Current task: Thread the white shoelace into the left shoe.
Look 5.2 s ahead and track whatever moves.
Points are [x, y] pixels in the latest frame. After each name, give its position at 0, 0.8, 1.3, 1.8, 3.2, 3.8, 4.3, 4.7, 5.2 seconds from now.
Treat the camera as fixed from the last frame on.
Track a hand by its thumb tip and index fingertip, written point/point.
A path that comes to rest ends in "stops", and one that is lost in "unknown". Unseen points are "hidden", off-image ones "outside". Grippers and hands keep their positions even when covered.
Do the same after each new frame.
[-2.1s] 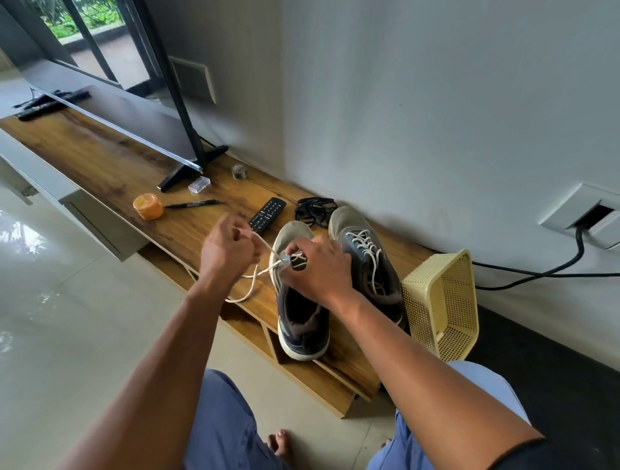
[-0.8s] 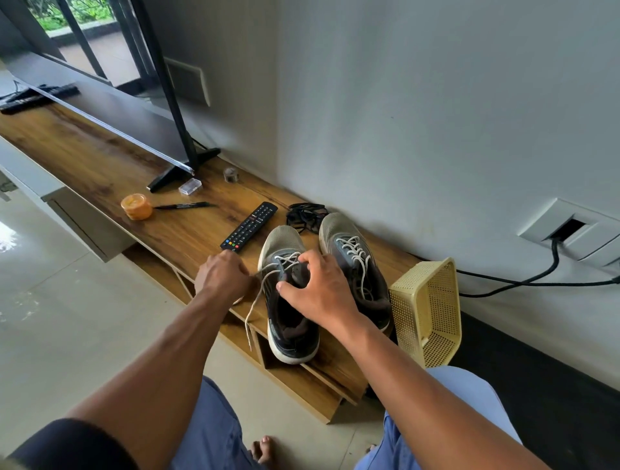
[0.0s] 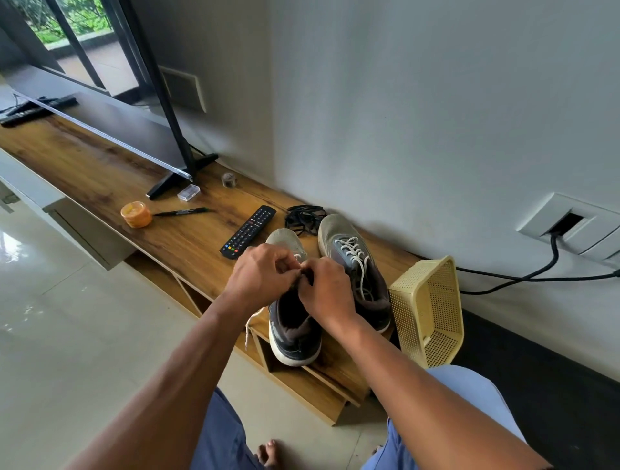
white shoelace: [291, 264] [270, 281] [278, 270] [291, 258] [294, 263] [286, 261] stops
left hand: [297, 272]/[299, 269] [271, 283]/[271, 282] [287, 255]/[286, 255] [293, 271]/[293, 270] [292, 272]/[292, 267] [283, 270]/[275, 250] stops
right hand: [303, 274]/[300, 278] [311, 279]/[289, 275] [302, 268]/[300, 264] [310, 270]/[296, 265] stops

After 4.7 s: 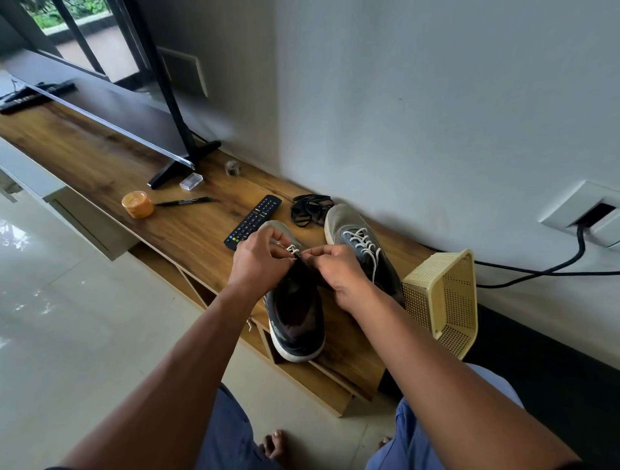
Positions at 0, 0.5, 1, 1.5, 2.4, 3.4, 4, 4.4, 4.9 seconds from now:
white shoelace: [294, 250] [293, 251] [292, 253] [313, 233] [311, 250] [289, 255] [300, 268] [300, 268] [289, 262]
left hand: [290, 263]/[288, 246] [289, 263]/[285, 244] [297, 255]/[302, 242] [314, 253]/[308, 245] [300, 273]/[279, 249] [287, 270]/[284, 271] [272, 271]/[278, 268] [274, 271]/[278, 268] [285, 269]/[285, 268]
right hand: [302, 258]/[300, 256] [300, 262]/[299, 257] [307, 240]/[305, 241] [332, 208]/[325, 210] [358, 136]/[353, 138] [296, 258]/[292, 252] [290, 268]/[292, 269] [288, 265]/[292, 270] [293, 262]/[294, 267]

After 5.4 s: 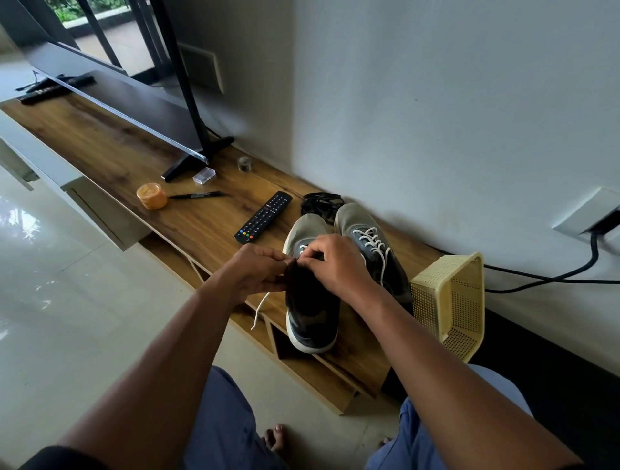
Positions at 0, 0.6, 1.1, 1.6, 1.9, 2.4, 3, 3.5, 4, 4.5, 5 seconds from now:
white shoelace: [304, 249] [288, 257] [284, 259] [287, 271] [299, 261] [301, 258] [301, 255] [295, 254] [296, 255] [299, 262] [318, 258]
left hand: [292, 265]/[295, 267] [253, 235]/[261, 239] [195, 226]/[190, 219] [252, 310]/[248, 314] [286, 273]/[284, 268] [286, 267]/[281, 275] [288, 255]/[286, 267] [178, 221]/[175, 215] [219, 201]/[228, 193] [261, 207]/[260, 200] [323, 254]/[324, 246]
right hand: [299, 260]/[301, 261] [285, 266]/[298, 258] [295, 266]/[306, 257] [297, 271]/[315, 239] [305, 282]/[323, 248] [315, 277]/[326, 261] [321, 280]/[326, 260] [320, 277]/[326, 265] [315, 269]/[327, 261] [318, 268]/[322, 256] [326, 261]/[323, 261]

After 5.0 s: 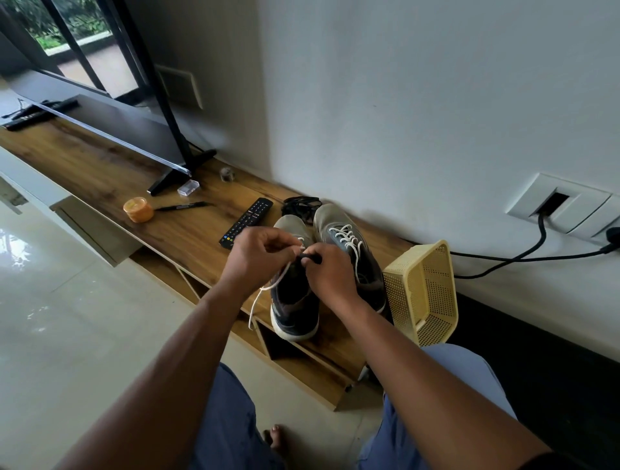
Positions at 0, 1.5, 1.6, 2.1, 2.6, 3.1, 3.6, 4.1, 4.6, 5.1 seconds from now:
grey sneaker with white sole: [294, 280] [291, 286] [291, 286] [291, 287] [291, 286] [287, 287] [282, 287] [289, 286] [296, 281] [297, 280]
white shoelace: [294, 254] [289, 248] [289, 248] [289, 248] [288, 247] [290, 249] [282, 270] [310, 245] [315, 232] [303, 250]
left hand: [298, 250]/[298, 243] [293, 257]/[293, 254] [293, 257]/[293, 256] [291, 258]/[293, 254] [287, 264]/[287, 238] [289, 260]/[291, 241] [286, 262]/[296, 252] [293, 265]/[301, 251] [300, 279]/[299, 247] [303, 276]/[278, 246]
right hand: [303, 257]/[300, 258] [309, 264]/[301, 257] [308, 264]/[300, 257] [301, 265]/[297, 256] [298, 264]/[293, 255] [308, 259]/[297, 258] [301, 259]/[299, 258] [327, 235]/[322, 235] [369, 176]/[359, 174] [341, 197]/[343, 195]

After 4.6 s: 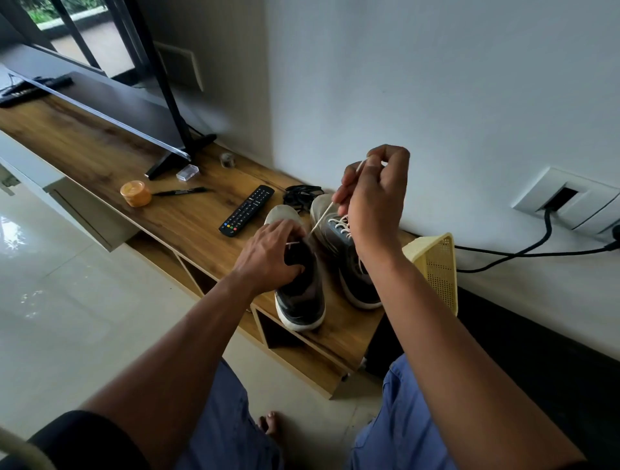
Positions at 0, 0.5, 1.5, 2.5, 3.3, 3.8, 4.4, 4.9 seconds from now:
white shoelace: [320, 221] [306, 239] [290, 237] [289, 236] [285, 238] [285, 238] [290, 236] [290, 235]
left hand: [302, 269]/[302, 236] [305, 265]/[280, 234] [272, 253]/[272, 253] [278, 253]/[279, 252] [273, 250]/[277, 251] stops
right hand: [378, 164]/[368, 161] [347, 185]/[349, 184] [290, 250]/[291, 251] [289, 251]/[289, 253] [281, 250]/[283, 248] [282, 248]/[284, 246] [280, 254]/[279, 250] [281, 257]/[283, 253]

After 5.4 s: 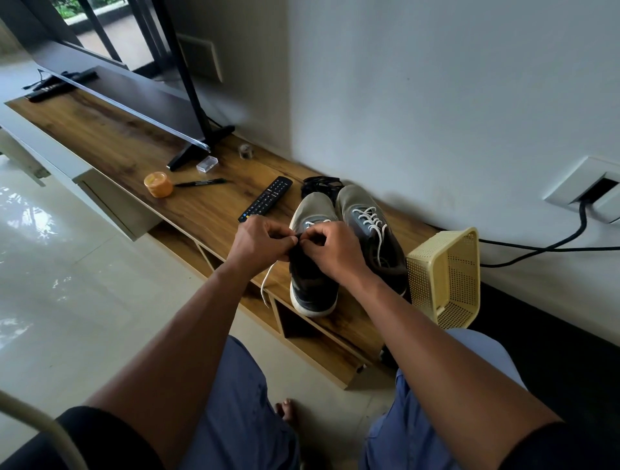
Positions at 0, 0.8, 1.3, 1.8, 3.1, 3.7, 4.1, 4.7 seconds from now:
white shoelace: [310, 225] [310, 226] [309, 226] [310, 226] [297, 237] [293, 240] [303, 239] [301, 235]
left hand: [292, 241]/[296, 240] [293, 242]/[296, 241] [296, 243]/[296, 241] [297, 243]/[298, 242] [288, 237]/[293, 237] [232, 210]/[240, 206] [291, 259]/[287, 251] [209, 196]/[215, 227]
right hand: [301, 241]/[300, 240] [302, 243]/[301, 240] [303, 243]/[301, 243] [305, 244]/[305, 241] [297, 238]/[301, 238] [294, 250]/[311, 231] [298, 256]/[323, 224] [322, 255]/[332, 244]

